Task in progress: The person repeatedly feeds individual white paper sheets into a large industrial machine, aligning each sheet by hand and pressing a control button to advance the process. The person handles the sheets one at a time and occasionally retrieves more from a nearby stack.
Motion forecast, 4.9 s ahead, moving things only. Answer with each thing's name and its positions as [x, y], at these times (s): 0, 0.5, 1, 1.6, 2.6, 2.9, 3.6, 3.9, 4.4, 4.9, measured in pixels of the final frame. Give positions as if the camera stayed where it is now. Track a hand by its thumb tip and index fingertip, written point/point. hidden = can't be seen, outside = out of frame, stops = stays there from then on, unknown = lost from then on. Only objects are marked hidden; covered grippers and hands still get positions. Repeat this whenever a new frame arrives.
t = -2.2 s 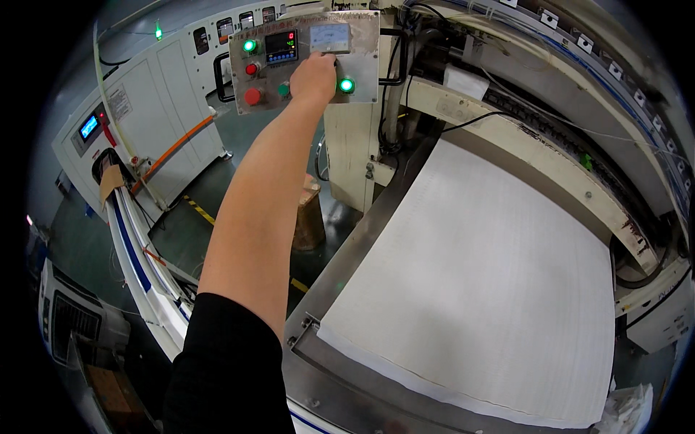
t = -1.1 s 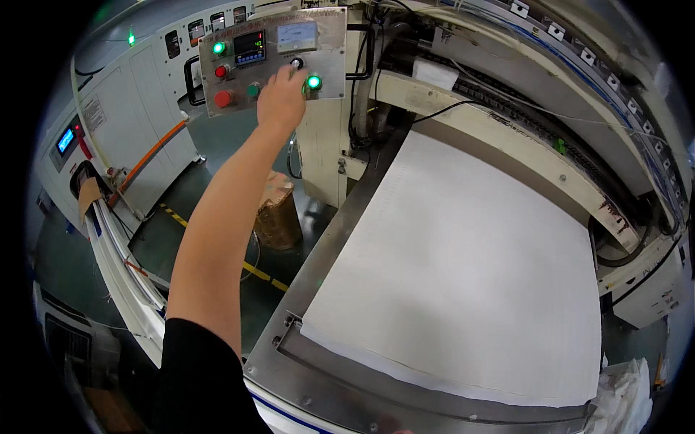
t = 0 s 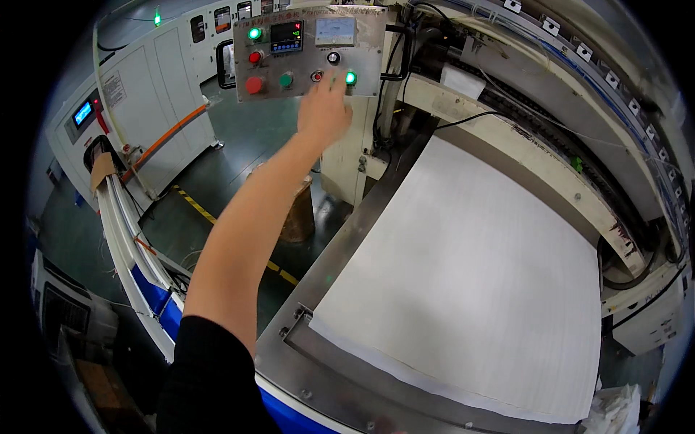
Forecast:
bundle of white paper strips: hidden hidden hidden [383, 351] [379, 353] [379, 357] [439, 394] [458, 406] [458, 411] outside
left hand: [345, 105]/[344, 73] [352, 385]/[358, 374] [353, 379]/[351, 364] [332, 337]/[334, 317] [324, 338]/[326, 327] [318, 344]/[320, 336] [286, 309]/[294, 304] [258, 289]/[263, 284] [263, 293]/[264, 290] [228, 331]/[236, 327]
right hand: outside [393, 384]/[395, 381] [350, 314]/[353, 314] [352, 310]/[355, 311] [355, 307]/[358, 307] [351, 313]/[354, 311] [543, 405]/[539, 415] [565, 414]/[563, 418] [574, 427]/[574, 422] outside

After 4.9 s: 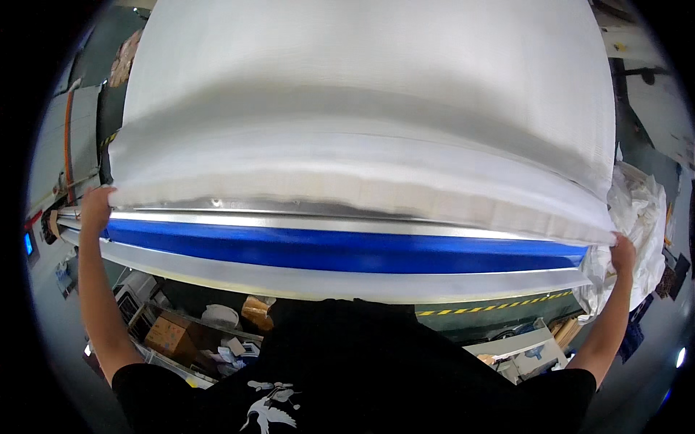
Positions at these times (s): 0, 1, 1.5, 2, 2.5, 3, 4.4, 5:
bundle of white paper strips: [358, 182] [339, 258] [353, 238] [228, 235] [228, 235] [228, 235] hidden hidden
bundle of white paper strips: hidden hidden hidden hidden hidden hidden [309, 108] [396, 133]
left hand: [103, 203]/[110, 193] [138, 221]/[135, 217] [173, 204]/[171, 198] [195, 155]/[183, 144] [205, 141]/[192, 131] [203, 142]/[190, 130] [153, 137]/[157, 115] [136, 130]/[138, 129]
right hand: [614, 243]/[614, 234] [554, 282]/[558, 277] [521, 253]/[520, 245] [471, 209]/[475, 207] [185, 98]/[191, 94] [169, 84]/[176, 79] [385, 87]/[399, 96] [583, 161]/[583, 171]

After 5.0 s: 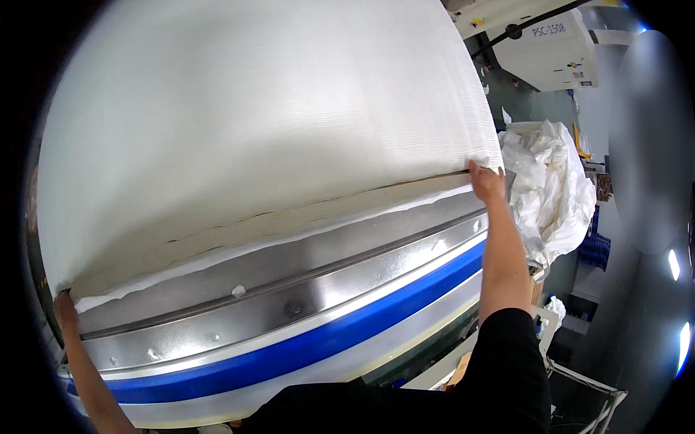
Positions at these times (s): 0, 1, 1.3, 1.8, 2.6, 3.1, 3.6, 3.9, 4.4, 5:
bundle of white paper strips: [282, 224] [264, 283] [298, 351] [275, 364] [257, 370] [198, 390] stops
left hand: [64, 295]/[65, 292] [77, 372]/[78, 361] [124, 409]/[124, 402] [113, 397]/[113, 396] [140, 351]/[136, 342] [159, 357]/[154, 349] [120, 323]/[108, 315] [114, 312]/[100, 304] [118, 314]/[103, 305] [75, 300]/[60, 289]
right hand: [471, 167]/[475, 175] [532, 219]/[526, 211] [512, 255]/[510, 254] [503, 258]/[506, 259] [425, 313]/[418, 299] [382, 339]/[379, 328] [305, 308]/[308, 301] [134, 299]/[139, 291] [67, 268]/[70, 262] [66, 266]/[68, 260]

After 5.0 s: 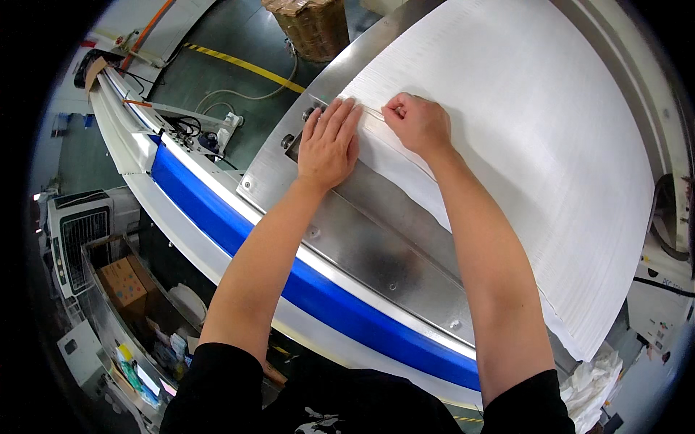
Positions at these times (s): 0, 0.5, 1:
bundle of white paper strips: [418, 177] [418, 190] [480, 256]
left hand: [350, 136]/[358, 107] [338, 149]/[343, 130] [311, 134]/[330, 119]
right hand: [389, 109]/[393, 110] [389, 118]/[391, 119] [545, 299]/[539, 304]

